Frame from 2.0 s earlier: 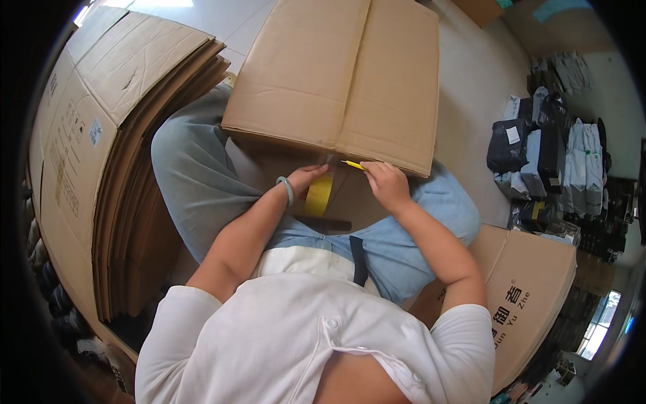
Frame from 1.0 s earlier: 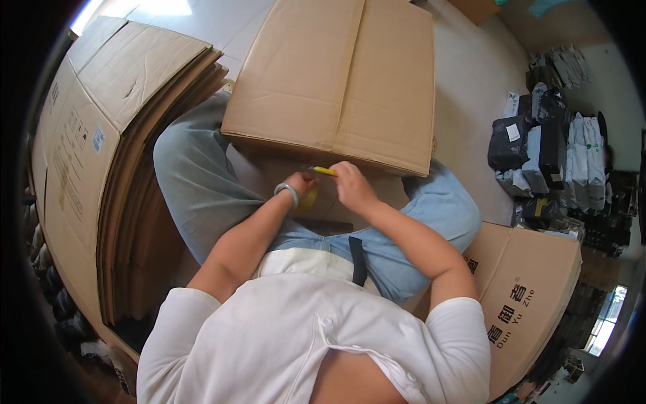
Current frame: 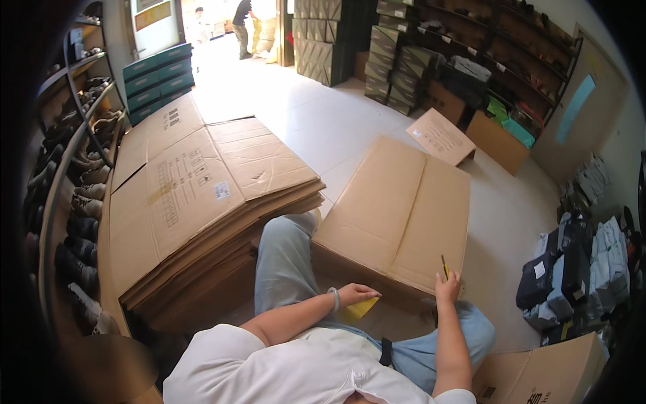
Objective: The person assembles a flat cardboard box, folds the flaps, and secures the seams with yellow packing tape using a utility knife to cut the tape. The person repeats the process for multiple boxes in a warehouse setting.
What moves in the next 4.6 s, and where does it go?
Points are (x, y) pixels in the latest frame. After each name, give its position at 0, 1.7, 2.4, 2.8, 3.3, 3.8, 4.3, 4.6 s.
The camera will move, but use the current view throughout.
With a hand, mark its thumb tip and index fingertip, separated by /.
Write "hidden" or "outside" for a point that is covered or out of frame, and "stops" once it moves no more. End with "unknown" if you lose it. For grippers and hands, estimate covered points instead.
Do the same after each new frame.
large cardboard box: (396, 217) (385, 202) (381, 200) (386, 200) (396, 207) stops
yellow utility knife: (445, 269) (447, 240) (408, 236) (414, 241) (400, 239) (381, 222) (392, 220) (399, 218)
left hand: (376, 295)/(379, 296) (368, 288)/(374, 290) (363, 283)/(369, 285) (363, 284)/(369, 285) (359, 282)/(365, 283) stops
right hand: (437, 276)/(450, 271) (433, 249)/(454, 241) (410, 236)/(409, 254) (413, 241)/(410, 251) (396, 239)/(395, 240) (373, 231)/(374, 228) (376, 222)/(395, 216) (393, 217)/(413, 210)

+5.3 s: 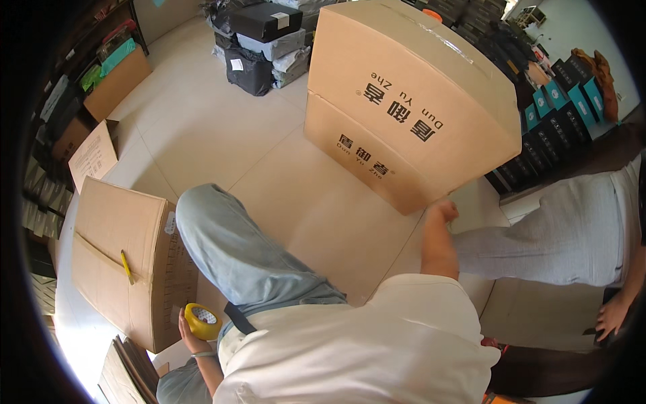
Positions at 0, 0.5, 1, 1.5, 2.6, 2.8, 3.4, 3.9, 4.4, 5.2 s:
roll of yellow packing tape: (202, 321) (207, 313) (217, 314) (231, 320) (212, 313) (212, 313) (212, 311) (215, 313) (207, 305) (204, 318)
stack of two printed cardboard boxes: (404, 111) (405, 105) (406, 103) (412, 100) (287, 88) (263, 70) (224, 94) (184, 85) (122, 84) (122, 84)
left hand: (181, 317)/(184, 306) (185, 310)/(187, 301) (195, 309)/(196, 301) (208, 318)/(210, 307) (192, 313)/(194, 304) (193, 313)/(196, 305) (194, 312)/(198, 304) (198, 313)/(203, 308) (193, 307)/(197, 300) (189, 317)/(191, 308)
right hand: (456, 203)/(451, 203) (469, 170)/(460, 173) (460, 167)/(452, 167) (453, 182)/(444, 181) (348, 167)/(333, 164) (266, 170)/(268, 170) (332, 158)/(337, 159) (272, 160)/(267, 161) (213, 150)/(215, 149) (164, 208)/(161, 188)

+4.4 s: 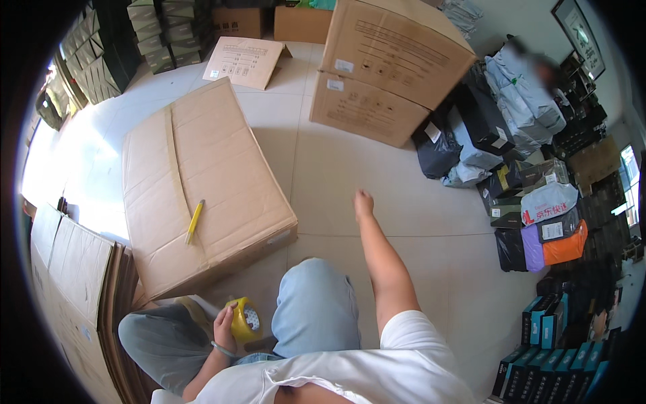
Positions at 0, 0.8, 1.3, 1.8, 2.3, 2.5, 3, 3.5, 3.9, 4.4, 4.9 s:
large cardboard box: (202, 190) (199, 193) (195, 200) (243, 202) (246, 211) (241, 217) (239, 222) (247, 202) (261, 187) (267, 202) (250, 199)
roll of yellow packing tape: (244, 319) (235, 331) (241, 331) (232, 340) (234, 347) (235, 347) (229, 345) (226, 341) (226, 338) (230, 334) (239, 332)
left hand: (230, 309)/(237, 305) (222, 321)/(229, 313) (234, 320)/(243, 314) (224, 332)/(235, 325) (226, 340)/(236, 336) (228, 341)/(238, 335) (215, 337)/(225, 332) (209, 335)/(219, 327) (211, 333)/(220, 325) (218, 334)/(229, 331) (228, 331)/(240, 327)
right hand: (357, 190)/(357, 188) (280, 206)/(293, 185) (280, 210)/(301, 195) (350, 221)/(370, 203) (245, 248)/(253, 222) (246, 256)/(253, 229) (255, 310)/(270, 283) (304, 255)/(327, 261) (336, 213)/(356, 211) (368, 178)/(386, 164) (241, 252)/(236, 221)

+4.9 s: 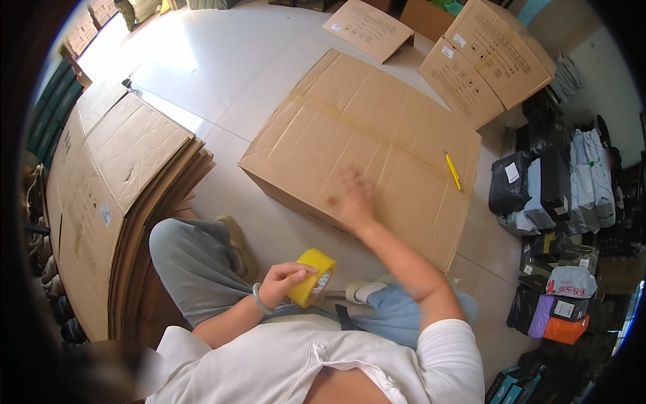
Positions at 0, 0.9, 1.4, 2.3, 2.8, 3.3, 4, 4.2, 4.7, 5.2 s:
large cardboard box: (365, 157) (371, 191) (372, 189) stops
roll of yellow packing tape: (312, 278) (299, 295) (295, 294) (298, 291) (290, 276) (294, 302) (293, 313) (308, 308) (309, 316) (308, 301)
left hand: (302, 273)/(314, 273) (290, 297)/(303, 295) (289, 297)/(302, 295) (286, 290)/(299, 290) (274, 265)/(292, 250) (292, 310)/(304, 283) (266, 313)/(256, 255) (263, 311)/(259, 267) (293, 305)/(290, 292) (287, 283)/(277, 280)
right hand: (331, 200)/(343, 170) (312, 210)/(323, 181) (317, 204)/(332, 176) (359, 177)/(381, 158) (315, 271)/(322, 250) (293, 306)/(297, 278) (298, 315)/(302, 295) (305, 311)/(307, 291) (303, 313)/(303, 294) (311, 323)/(329, 260)

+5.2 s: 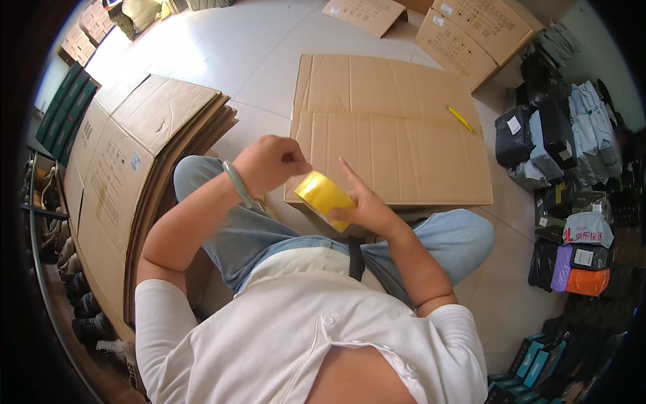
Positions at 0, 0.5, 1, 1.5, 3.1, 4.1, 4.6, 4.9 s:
roll of yellow packing tape: (325, 200) (361, 207) (470, 137) (425, 104) (419, 99) (412, 99) (412, 101) (420, 100)
left hand: (306, 167)/(297, 169) (225, 92)/(226, 99) (170, 92)/(173, 100) (233, 109)/(232, 118) (241, 123)/(240, 130) (239, 126)/(237, 135) stops
right hand: (328, 215)/(342, 165) (376, 195)/(362, 173) (494, 122)/(489, 125) (435, 108)/(447, 110) (430, 108)/(444, 108) (421, 109)/(434, 108) (417, 113)/(427, 110) (415, 117)/(423, 112)

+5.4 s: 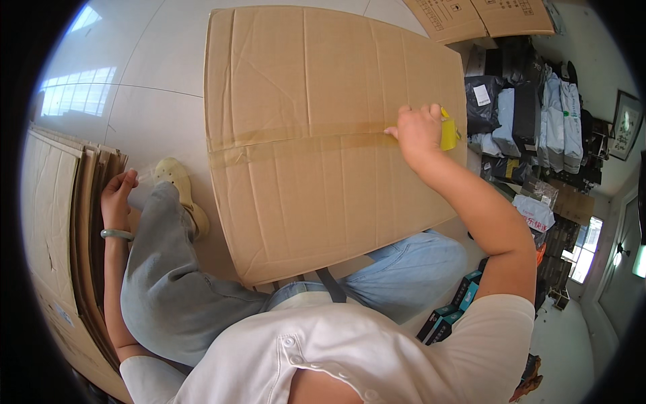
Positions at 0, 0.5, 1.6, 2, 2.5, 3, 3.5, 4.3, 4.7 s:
large cardboard box: (331, 139) (331, 139) (331, 139) (331, 139) (331, 139) (331, 139) (331, 139) (363, 110) (361, 116)
left hand: (131, 170)/(133, 176) (131, 170)/(133, 177) (140, 167)/(144, 172) (162, 154)/(173, 161) (187, 142)/(203, 151) (214, 128)/(233, 138) (196, 132)/(205, 141) (254, 134)/(234, 106) (323, 133)/(306, 104)
right hand: (389, 133)/(408, 122) (386, 133)/(403, 120) (299, 154)/(314, 119) (223, 196)/(235, 131) (225, 185)/(221, 130) (233, 182)/(236, 140) unknown

